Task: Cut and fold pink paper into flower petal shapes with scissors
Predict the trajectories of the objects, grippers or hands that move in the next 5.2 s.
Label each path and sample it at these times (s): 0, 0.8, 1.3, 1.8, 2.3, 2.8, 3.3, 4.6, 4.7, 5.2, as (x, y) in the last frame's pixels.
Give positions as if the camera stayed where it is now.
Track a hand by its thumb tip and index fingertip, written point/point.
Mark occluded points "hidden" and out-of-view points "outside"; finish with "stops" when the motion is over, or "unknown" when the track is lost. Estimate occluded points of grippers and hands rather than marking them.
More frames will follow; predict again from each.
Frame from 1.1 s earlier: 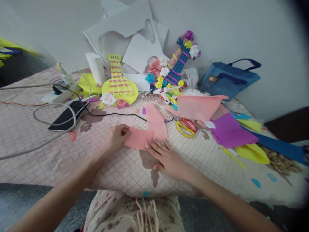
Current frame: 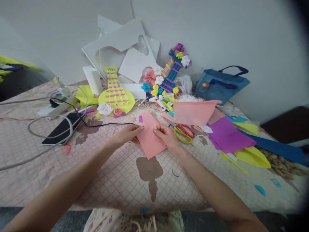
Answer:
small folded pink paper: (151, 142) (151, 141) (145, 128) (145, 132) (142, 125) (139, 120) (136, 115) (129, 110) stops
red and yellow handled scissors: (180, 131) (180, 131) (180, 131) (180, 131) (180, 131) (180, 129) (176, 118) (152, 144) stops
left hand: (146, 130)/(145, 135) (152, 132)/(143, 135) (142, 121)/(141, 124) (144, 123)/(143, 126) (140, 119)/(139, 121) (134, 117)/(135, 116) (128, 113)/(129, 111) (122, 110)/(121, 108) stops
right hand: (154, 130)/(157, 134) (154, 129)/(155, 132) (153, 132)/(154, 132) (159, 125)/(157, 131) (158, 131)/(161, 131) (179, 135)/(184, 130) (176, 124)/(175, 122) (161, 136)/(143, 153) stops

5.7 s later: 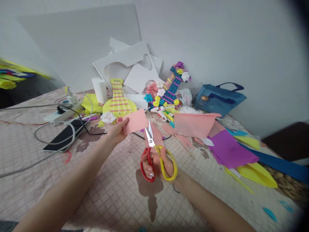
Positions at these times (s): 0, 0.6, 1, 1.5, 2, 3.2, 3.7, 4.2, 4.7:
small folded pink paper: (135, 122) (138, 121) (140, 121) (140, 121) (139, 120) (140, 121) (140, 122) (143, 125) (142, 125)
left hand: (129, 120)/(128, 118) (129, 119)/(130, 117) (135, 122)/(136, 119) (137, 126)/(138, 121) (137, 125)/(137, 121) (138, 126)/(139, 121) (138, 126)/(139, 121) (141, 129)/(142, 123) (141, 129)/(142, 124)
right hand: (165, 147)/(145, 162) (167, 146)/(147, 161) (167, 146)/(148, 161) (167, 147)/(147, 160) (168, 146)/(152, 161) stops

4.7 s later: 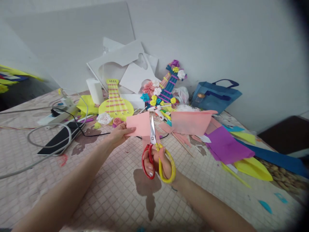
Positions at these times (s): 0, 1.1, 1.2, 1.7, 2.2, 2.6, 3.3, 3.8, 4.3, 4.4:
small folded pink paper: (139, 124) (142, 130) (142, 130) (142, 131) (147, 150) (153, 147) (161, 136) (154, 139) (154, 143) (154, 142)
red and yellow handled scissors: (155, 152) (158, 149) (159, 148) (173, 136) (179, 138) stops
left hand: (137, 129)/(138, 124) (140, 134)/(142, 127) (139, 134)/(141, 127) (139, 134)/(141, 129) (143, 149)/(149, 143) (147, 144)/(148, 142) (142, 133)/(140, 130) (149, 140)/(144, 143) (145, 138)/(145, 138) (144, 136)/(145, 137)
right hand: (165, 147)/(148, 159) (167, 144)/(151, 156) (167, 144)/(152, 156) (168, 137)/(171, 136) (165, 135)/(161, 136) (156, 143)/(156, 146) (163, 136)/(161, 135) (159, 139)/(159, 140) (162, 139)/(161, 139) (162, 140)/(160, 140)

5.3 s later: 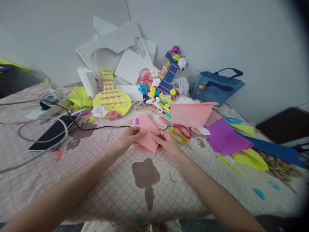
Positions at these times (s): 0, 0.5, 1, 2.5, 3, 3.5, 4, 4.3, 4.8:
small folded pink paper: (148, 140) (148, 142) (148, 143) (148, 141) (152, 141) (152, 140) (152, 140) (151, 143) (148, 149)
left hand: (147, 132)/(145, 134) (146, 133)/(144, 135) (149, 137)/(146, 138) (145, 132)/(143, 138) (149, 133)/(147, 139) (152, 137)/(145, 142) (148, 134)/(144, 138) (149, 135)/(147, 134) (150, 142)/(147, 143)
right hand: (153, 137)/(155, 140) (154, 136)/(155, 140) (153, 137)/(154, 141) (153, 139)/(155, 142) (154, 136)/(156, 139) (156, 134)/(157, 136) (155, 135)/(157, 137) (153, 137)/(156, 140) (150, 143)/(153, 146)

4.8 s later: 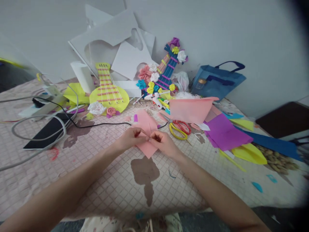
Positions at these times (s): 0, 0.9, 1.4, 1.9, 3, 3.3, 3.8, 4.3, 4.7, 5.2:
small folded pink paper: (147, 146) (147, 138) (147, 143) (146, 140) (149, 139) (150, 142) (149, 133) (143, 127) (142, 125) (139, 122)
red and yellow handled scissors: (177, 128) (177, 128) (177, 128) (177, 128) (177, 128) (177, 128) (177, 128) (176, 127) (175, 126) (170, 117)
left hand: (149, 139)/(146, 139) (146, 134)/(143, 136) (148, 135)/(145, 138) (141, 123)/(142, 134) (147, 137)/(143, 139) (149, 141)/(145, 144) (147, 132)/(145, 134) (142, 125)/(138, 129) (141, 125)/(140, 126) (137, 121)/(134, 124)
right hand: (149, 140)/(152, 143) (150, 137)/(151, 137) (149, 139)/(152, 142) (150, 137)/(153, 140) (152, 134)/(153, 136) (153, 133)/(155, 136) (152, 133)/(155, 137) (173, 128)/(177, 126) (174, 129)/(179, 126) (172, 123)/(169, 125)

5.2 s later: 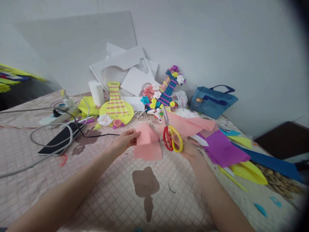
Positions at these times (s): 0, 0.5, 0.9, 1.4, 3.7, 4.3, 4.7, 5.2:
small folded pink paper: (143, 134) (140, 131) (144, 135) (148, 142) hidden (148, 143) stops
red and yellow handled scissors: (170, 131) (168, 136) (162, 140) (151, 153) hidden (149, 159) (163, 143) (163, 143)
large pink paper sheet: (189, 125) (189, 128) (189, 128) (189, 128) (211, 128) stops
left hand: (142, 133)/(138, 136) (139, 130)/(137, 132) (142, 135)/(142, 135) (146, 141)/(147, 141) unknown
right hand: (172, 136)/(169, 138) (164, 137)/(163, 139) (159, 143)/(159, 145) (176, 134)/(174, 130) (183, 126)/(181, 130) (151, 158)/(147, 158) (159, 145)/(157, 148) (153, 150)/(157, 145)

